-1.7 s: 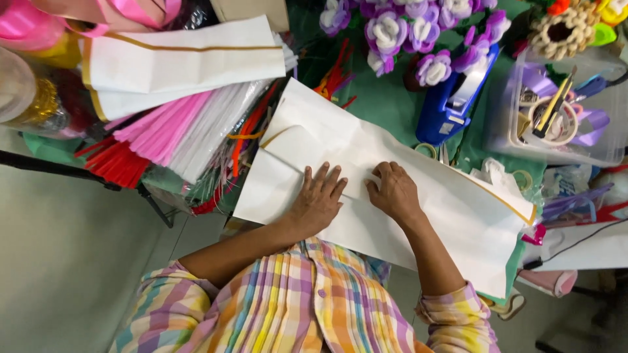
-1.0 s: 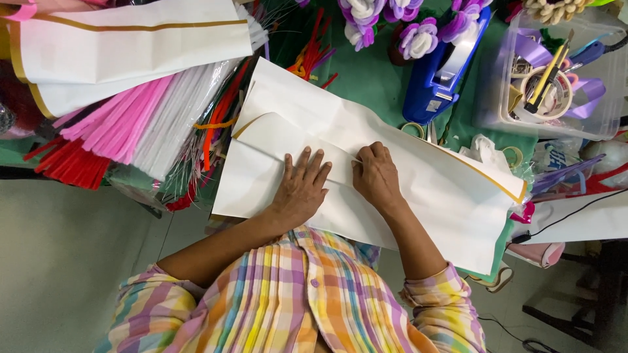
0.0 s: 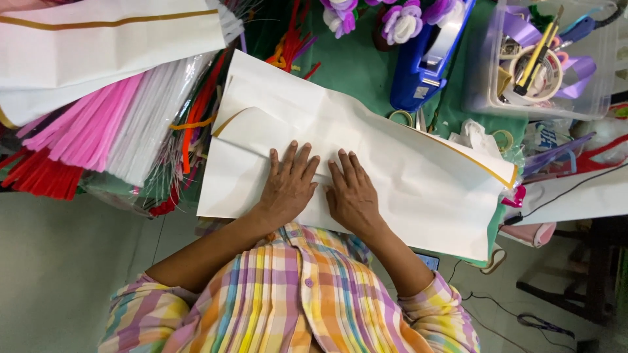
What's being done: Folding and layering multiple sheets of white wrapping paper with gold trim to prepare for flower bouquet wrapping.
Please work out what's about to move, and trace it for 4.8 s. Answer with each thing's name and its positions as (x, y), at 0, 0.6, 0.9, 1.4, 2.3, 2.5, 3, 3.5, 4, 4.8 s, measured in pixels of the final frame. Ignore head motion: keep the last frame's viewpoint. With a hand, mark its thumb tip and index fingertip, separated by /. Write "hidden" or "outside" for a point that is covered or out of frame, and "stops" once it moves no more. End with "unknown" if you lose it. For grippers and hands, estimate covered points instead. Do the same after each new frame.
left hand: (315, 184)/(317, 158) (306, 160)/(308, 140) (321, 170)/(323, 157) stops
right hand: (328, 186)/(330, 161) (323, 189)/(331, 160) (323, 189)/(330, 160) (450, 77)/(447, 81) (446, 54)/(444, 66) (449, 52)/(447, 62) (446, 65)/(446, 77) (433, 83)/(431, 92) (423, 91)/(418, 104) (428, 92)/(422, 103)

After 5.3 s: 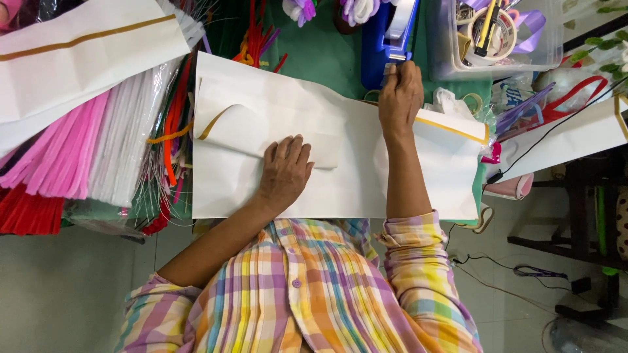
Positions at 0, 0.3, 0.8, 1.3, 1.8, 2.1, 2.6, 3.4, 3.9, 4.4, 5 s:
left hand: (311, 161)/(307, 145) (311, 161)/(306, 145) (311, 161)/(306, 147) (316, 164)/(308, 147) (317, 164)/(308, 146) (317, 164)/(307, 146) (317, 163)/(308, 140) (316, 164)/(308, 140) (317, 168)/(309, 135) (320, 167)/(313, 132) (377, 116)/(389, 87)
right hand: (398, 69)/(399, 80) (399, 69)/(399, 79) (414, 70)/(423, 80) (323, 129)/(325, 131) (321, 137)/(320, 139) (320, 136)/(322, 137) (320, 135)/(326, 137) (339, 134)/(344, 135) (314, 166)/(317, 138) (413, 49)/(415, 45) (396, 40)/(396, 46)

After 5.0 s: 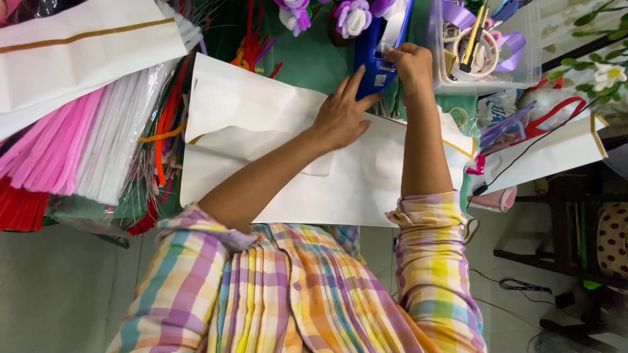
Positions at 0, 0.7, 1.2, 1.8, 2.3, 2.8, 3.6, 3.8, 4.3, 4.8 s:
small folded white wrapping paper with gold trim: (263, 149) (263, 149) (263, 149) (263, 149) (263, 149) (271, 152) (310, 167) (310, 167) (320, 167) (320, 170)
left hand: (368, 123)/(380, 96) (366, 114)/(382, 95) (366, 115)/(381, 95) (362, 112)/(365, 106) (335, 165)/(339, 148) (236, 144)/(222, 118) (275, 165)/(268, 130) (276, 165)/(271, 135) (311, 207)/(314, 179) (310, 210)/(315, 182)
right hand: (386, 52)/(387, 58) (393, 60)/(390, 71) (386, 82)/(386, 95) (386, 84)/(388, 91) (394, 120)/(397, 119) (327, 159)/(329, 158) (351, 162)/(350, 162) (322, 166)/(320, 169) (329, 161)/(326, 161) (320, 161)/(317, 159)

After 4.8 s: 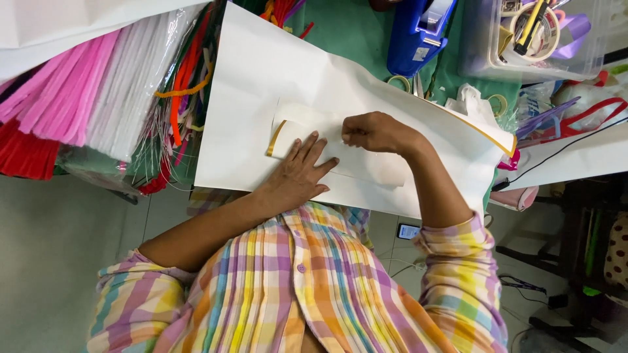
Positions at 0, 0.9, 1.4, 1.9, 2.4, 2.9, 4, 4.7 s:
small folded white wrapping paper with gold trim: (339, 148) (339, 149) (341, 147) (341, 146) (341, 147) (341, 147) (358, 85) (193, 105)
left hand: (327, 188)/(335, 160) (325, 189)/(334, 162) (325, 189)/(335, 161) (324, 189)/(335, 160) (323, 190)/(334, 162) (320, 185)/(333, 162) (316, 154)/(244, 82) (199, 144)/(195, 169)
right hand: (346, 138)/(341, 135) (342, 137)/(345, 141) (348, 139)/(350, 142) (349, 139)/(352, 144) (361, 140)/(370, 135) (332, 167)/(341, 133) (378, 151)/(372, 139) outside

